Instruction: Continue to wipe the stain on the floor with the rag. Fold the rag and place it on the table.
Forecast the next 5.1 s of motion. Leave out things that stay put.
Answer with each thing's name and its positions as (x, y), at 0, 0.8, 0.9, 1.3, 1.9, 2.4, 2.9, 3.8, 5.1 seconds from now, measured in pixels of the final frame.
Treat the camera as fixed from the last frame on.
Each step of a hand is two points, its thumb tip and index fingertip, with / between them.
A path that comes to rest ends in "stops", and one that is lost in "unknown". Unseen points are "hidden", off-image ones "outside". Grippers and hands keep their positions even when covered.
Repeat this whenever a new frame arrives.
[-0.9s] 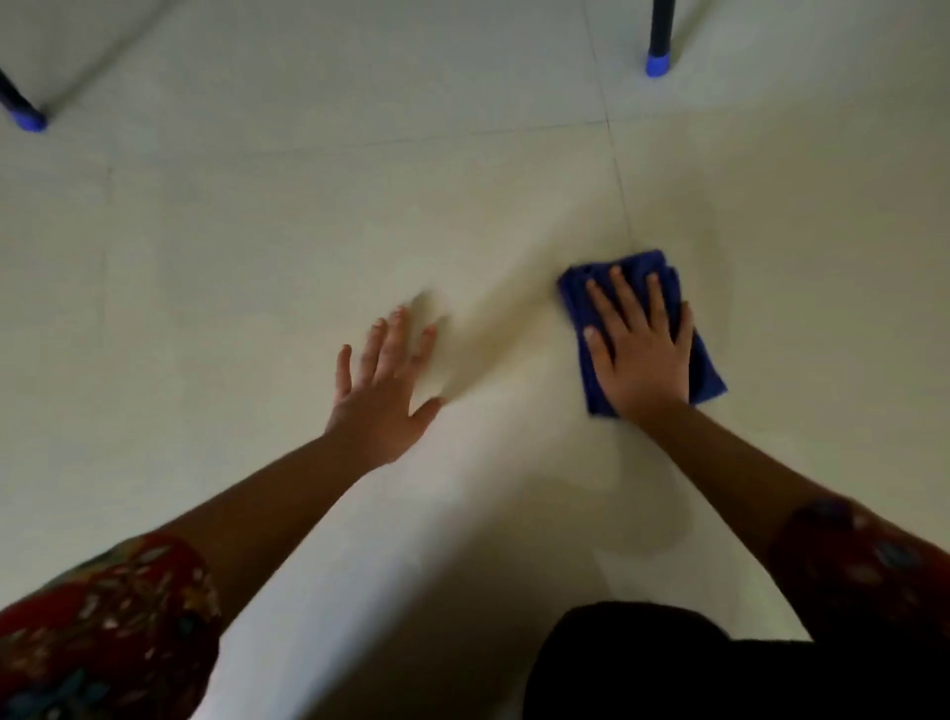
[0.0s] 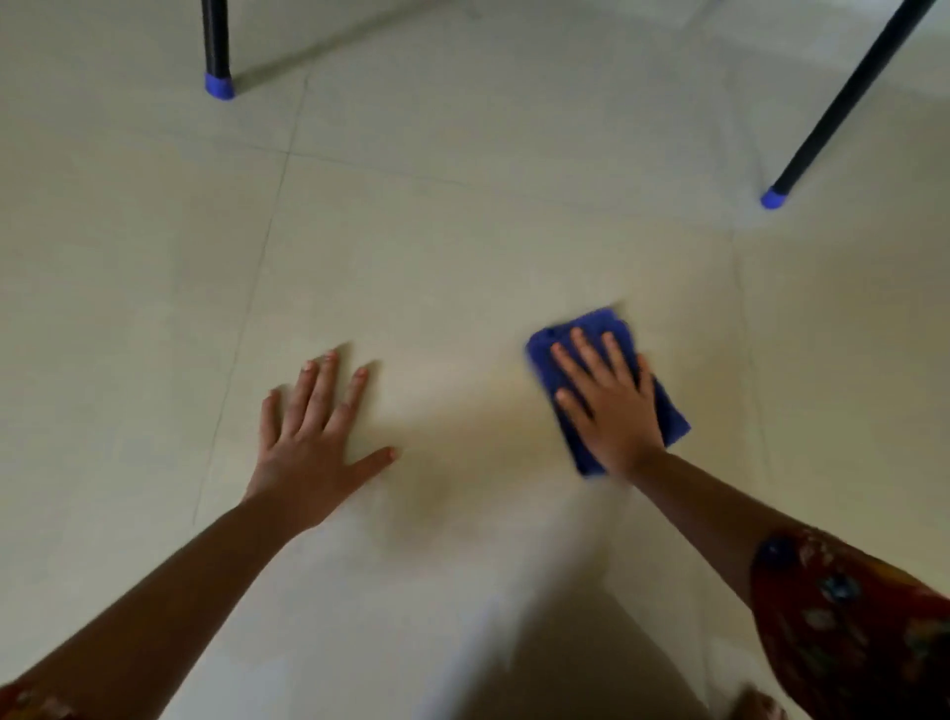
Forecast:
blue rag: (606, 389) (434, 278) (339, 297) (524, 433) (119, 696) hidden hidden hidden hidden
left hand: (394, 448)/(359, 367) (232, 442)/(200, 383) (176, 461)/(133, 415) (217, 509)/(201, 453) outside unknown
right hand: (557, 391)/(555, 345) (386, 268)/(402, 229) (284, 307)/(290, 261) (474, 439)/(484, 390) (27, 698)/(32, 648) unknown

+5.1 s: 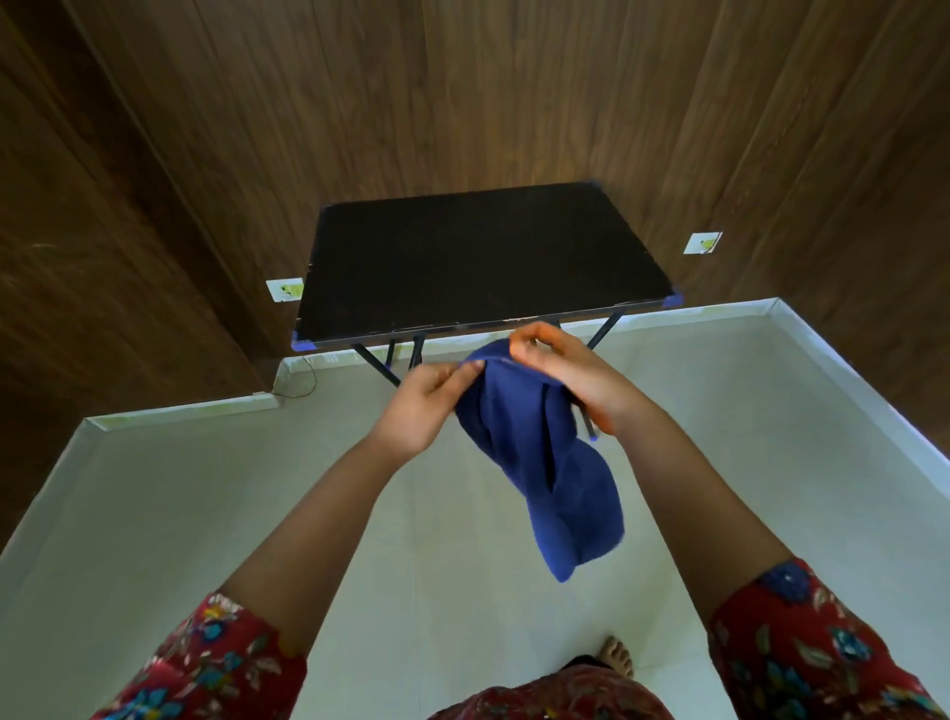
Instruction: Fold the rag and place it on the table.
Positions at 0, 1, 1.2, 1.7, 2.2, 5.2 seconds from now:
blue rag: (542, 448) (499, 349) (478, 325) (469, 301) (446, 260) (433, 205)
left hand: (487, 359)/(470, 399) (386, 248)/(390, 270) (387, 250)/(395, 264) (373, 225)/(394, 236) (348, 204)/(349, 207) (357, 189)/(363, 156)
right hand: (500, 350)/(504, 348) (588, 277)/(555, 285) (559, 280)/(560, 283) (573, 230)/(555, 239) (524, 210)/(535, 205) (469, 201)/(476, 217)

